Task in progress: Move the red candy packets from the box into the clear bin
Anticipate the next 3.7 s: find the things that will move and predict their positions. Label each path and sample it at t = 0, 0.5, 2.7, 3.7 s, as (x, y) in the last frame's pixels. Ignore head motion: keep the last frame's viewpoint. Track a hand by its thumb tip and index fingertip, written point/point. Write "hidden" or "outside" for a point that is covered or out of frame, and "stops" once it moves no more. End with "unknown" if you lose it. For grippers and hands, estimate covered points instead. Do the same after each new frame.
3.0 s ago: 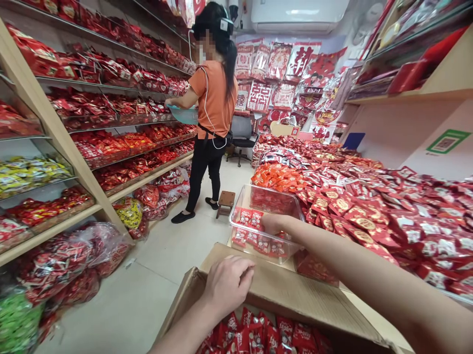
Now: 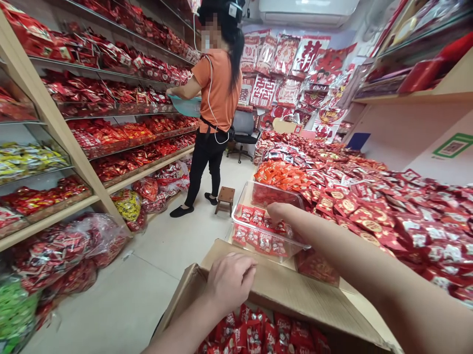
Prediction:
red candy packet: hidden hidden (331, 294) (317, 274)
left hand: (251, 267)/(258, 267) (252, 267)/(258, 266) (321, 311)/(311, 264) (309, 275)/(302, 256)
right hand: (273, 225)/(275, 221) (273, 224)/(276, 224) (324, 315)/(316, 308) (338, 277)/(331, 254)

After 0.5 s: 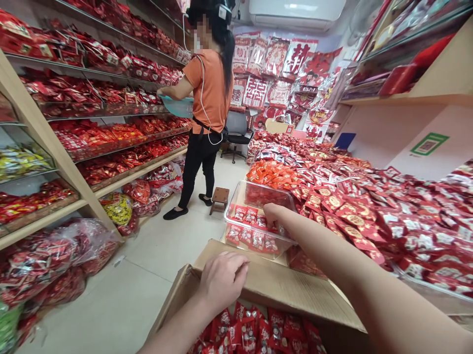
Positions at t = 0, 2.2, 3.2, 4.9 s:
red candy packet: hidden (315, 286) (304, 268) hidden
left hand: (243, 266)/(250, 265) (304, 302)/(297, 260) (297, 270)/(290, 253) (260, 271)/(258, 268)
right hand: (265, 224)/(268, 223) (308, 306)/(302, 301) (322, 270)/(316, 249) unknown

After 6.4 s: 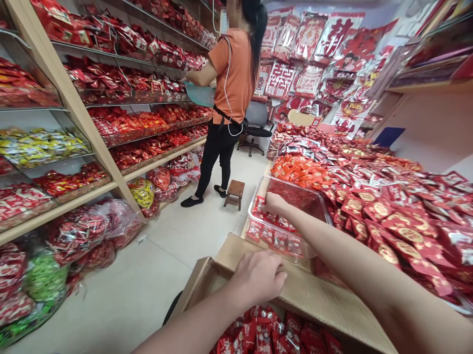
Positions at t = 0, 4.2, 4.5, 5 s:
red candy packet: hidden (284, 318) (282, 290) (275, 289)
red candy packet: hidden outside (310, 330) (311, 306)
left hand: (284, 273)/(280, 271) (301, 345)/(302, 306) (306, 304)/(294, 263) (301, 292)/(287, 267)
right hand: (258, 211)/(265, 203) outside/(271, 320) (317, 336)/(298, 307) (321, 310)/(308, 302)

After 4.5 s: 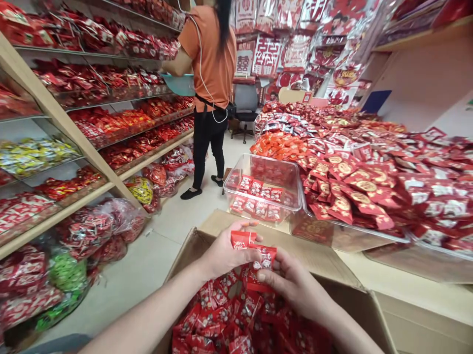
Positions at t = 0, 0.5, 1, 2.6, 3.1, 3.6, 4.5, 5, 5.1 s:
red candy packet: (242, 243) (237, 243) (242, 242) (229, 236) (230, 239) stops
red candy packet: (261, 267) (266, 252) (264, 256) (264, 189) (263, 190) (264, 190) hidden hidden hidden
left hand: (258, 249)/(256, 223) (256, 242)/(251, 227) (261, 245)/(255, 226) (237, 225)/(237, 224) (239, 228)/(239, 225) (242, 229)/(240, 227) (237, 224)/(239, 228) stops
right hand: (264, 269)/(256, 254) (271, 252)/(267, 250) (273, 251)/(271, 248) (252, 181)/(254, 184) (254, 182)/(257, 184) (256, 181)/(259, 184) (249, 177)/(256, 179) (253, 199)/(250, 186) (254, 197)/(252, 185)

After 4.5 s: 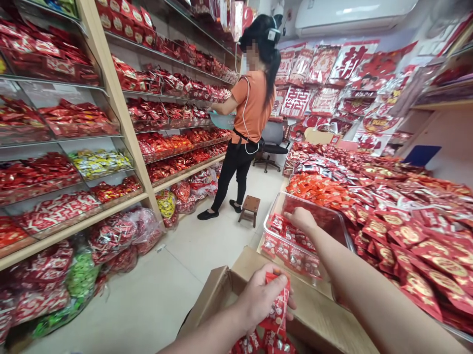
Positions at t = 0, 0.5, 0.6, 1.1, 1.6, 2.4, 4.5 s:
red candy packet: (276, 296) (277, 294) (278, 293) (278, 292) (277, 292) (297, 289) (312, 238)
left hand: (287, 274)/(285, 277) (290, 274)/(288, 278) (290, 275)/(288, 279) (291, 277)/(288, 280) (288, 273)/(288, 280) (296, 282)/(295, 264) (295, 301)/(300, 299)
right hand: (285, 213)/(291, 216) (289, 239)/(285, 223) (290, 238)/(287, 223) (286, 225)/(288, 222) (288, 224)/(290, 223) (301, 309)/(297, 304) (301, 223)/(305, 222)

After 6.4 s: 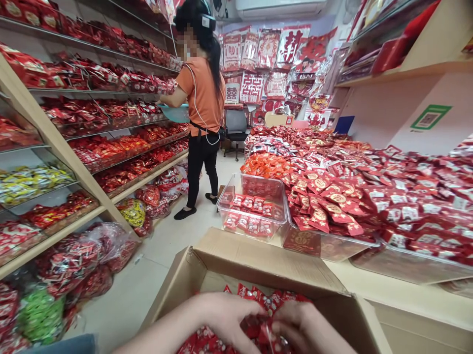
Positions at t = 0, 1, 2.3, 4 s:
red candy packet: (268, 331) (260, 248) (263, 208) (255, 205)
left hand: outside/(271, 323) (261, 249)/(251, 225) (232, 241)/(237, 238) (232, 244)/(237, 242)

